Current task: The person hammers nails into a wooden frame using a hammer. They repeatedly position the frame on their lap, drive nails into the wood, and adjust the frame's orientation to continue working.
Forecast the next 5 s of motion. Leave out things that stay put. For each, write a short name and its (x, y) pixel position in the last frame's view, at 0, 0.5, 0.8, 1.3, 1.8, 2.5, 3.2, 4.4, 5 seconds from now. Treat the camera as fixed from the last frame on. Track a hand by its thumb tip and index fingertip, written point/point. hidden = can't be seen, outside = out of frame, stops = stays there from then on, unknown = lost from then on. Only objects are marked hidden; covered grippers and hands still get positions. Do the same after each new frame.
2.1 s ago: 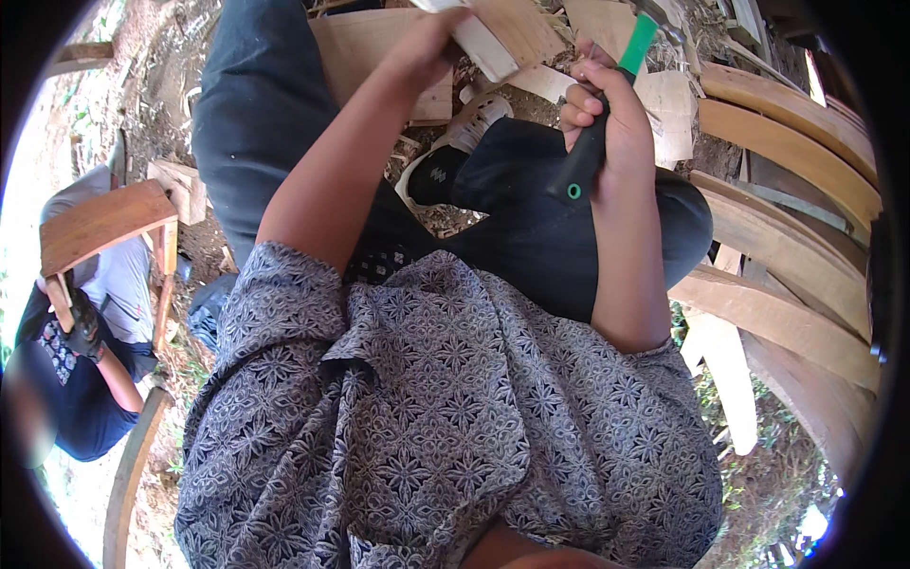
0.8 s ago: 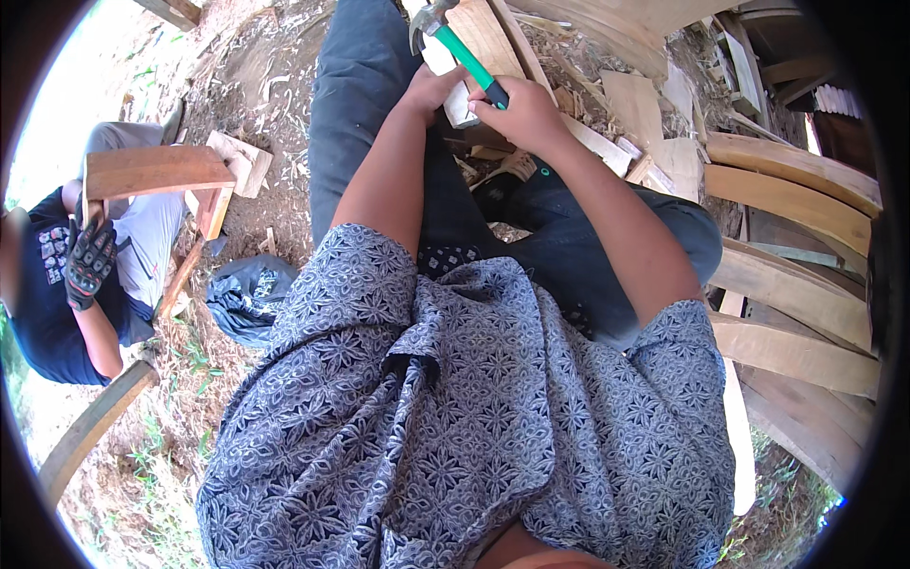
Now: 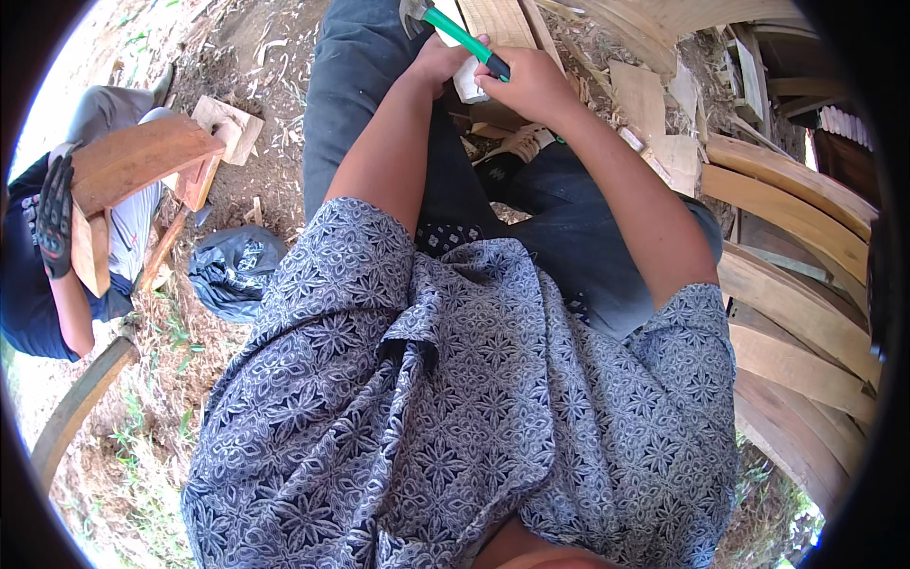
green-handled claw hammer: (466, 43) (461, 52) (487, 61) (522, 82) (561, 109) (517, 98) (516, 95) (569, 110) (558, 72)
curved wooden frame with white strip: (491, 36) (496, 47) (507, 106) (507, 106) (507, 106) (507, 106) (507, 106) (506, 96) (506, 47)
left hand: (486, 37)/(482, 43) (462, 50)/(434, 40) (473, 88)/(466, 77) (460, 77)/(460, 78) (463, 81)/(454, 82) (453, 80)/(446, 82) (454, 86)/(443, 86) (458, 83)/(442, 72) (483, 47)/(486, 51)
right hand: (482, 79)/(486, 72) (476, 82)/(477, 68) (478, 74)/(485, 65) (489, 64)/(500, 65) (556, 117)/(557, 98) (538, 122)/(522, 92) (539, 119)/(520, 91) (560, 112)/(557, 93) (559, 86)/(555, 84)

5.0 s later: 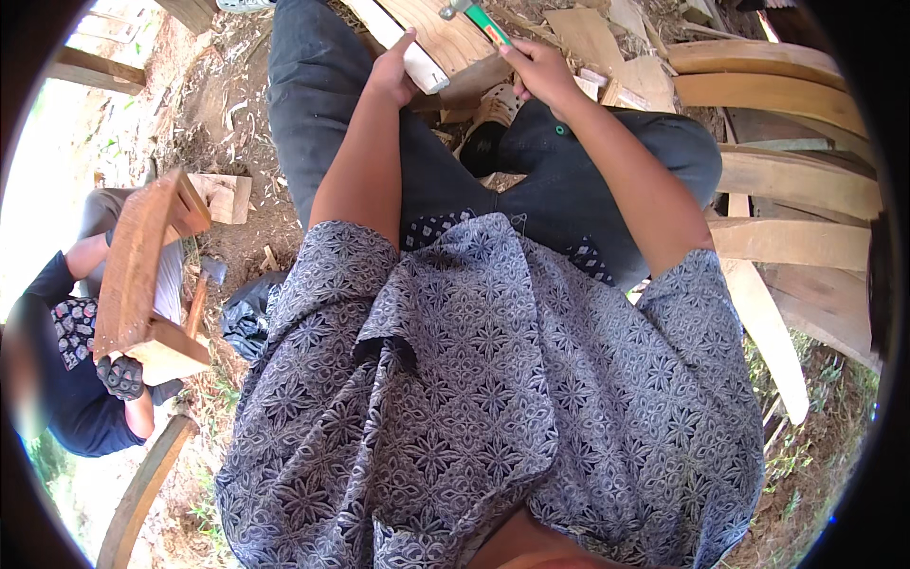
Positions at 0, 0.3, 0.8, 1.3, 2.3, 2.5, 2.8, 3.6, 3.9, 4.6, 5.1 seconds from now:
green-handled claw hammer: (496, 36) (512, 49) (513, 67) (487, 82) (492, 90) (501, 64) (502, 69) (485, 94) (487, 94) (494, 72) (533, 118)
curved wooden frame with white strip: (434, 31) (457, 46) (456, 60) (451, 44) (456, 49) (447, 61) (448, 61) (452, 48) (459, 48) (449, 61) (449, 49)
left hand: (419, 38)/(425, 40) (443, 34)/(440, 37) (423, 29)/(432, 29) (416, 29)/(425, 29) (422, 31)/(429, 29) (419, 27)/(428, 29) (421, 32)/(428, 32) (422, 31)/(428, 28) (422, 30)/(429, 26) (416, 39)/(423, 37) (425, 32)/(424, 35)
right hand: (501, 49)/(500, 47) (526, 70)/(518, 55) (534, 99)/(519, 68) (515, 103)/(501, 78) (520, 105)/(503, 79) (516, 100)/(494, 69) (523, 98)/(499, 57) (518, 113)/(496, 81) (516, 116)/(497, 89) (520, 110)/(499, 68) (538, 132)/(532, 116)

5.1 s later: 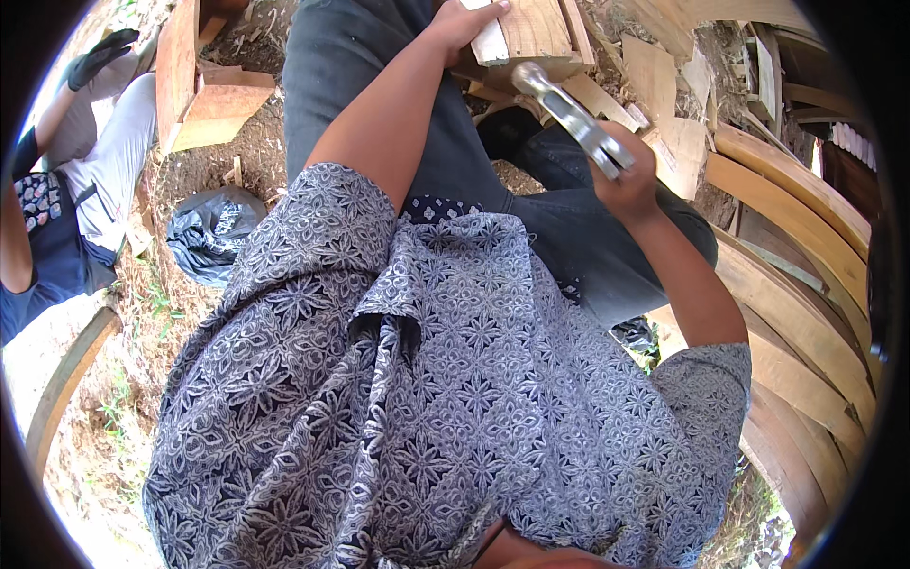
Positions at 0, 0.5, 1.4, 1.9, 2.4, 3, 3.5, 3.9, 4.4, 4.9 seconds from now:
green-handled claw hammer: (580, 125) (569, 74) (640, 88) (626, 111) (622, 113) (609, 101) (585, 60) (580, 52) (567, 43) (564, 46)
curved wooden frame with white strip: (526, 28) (529, 17) (618, 61) (602, 79) (600, 80) (581, 54) outside outside outside outside
left hand: (502, 3)/(496, 7) outside/(499, 5) (655, 71)/(633, 67) (610, 107)/(598, 75) (611, 112)/(590, 108) (600, 97)/(582, 93) (575, 52)/(545, 55) (545, 48)/(530, 41) (539, 3)/(512, 5) (538, 20)/(528, 8)
right hand: (580, 140)/(579, 123) (571, 96)/(573, 81) (636, 84)/(621, 89) (624, 89)/(611, 96) (624, 87)/(604, 93) (606, 79)/(591, 95) (574, 51)/(560, 69) (559, 41)/(549, 56) (545, 35)/(544, 46) (542, 36)/(548, 48)

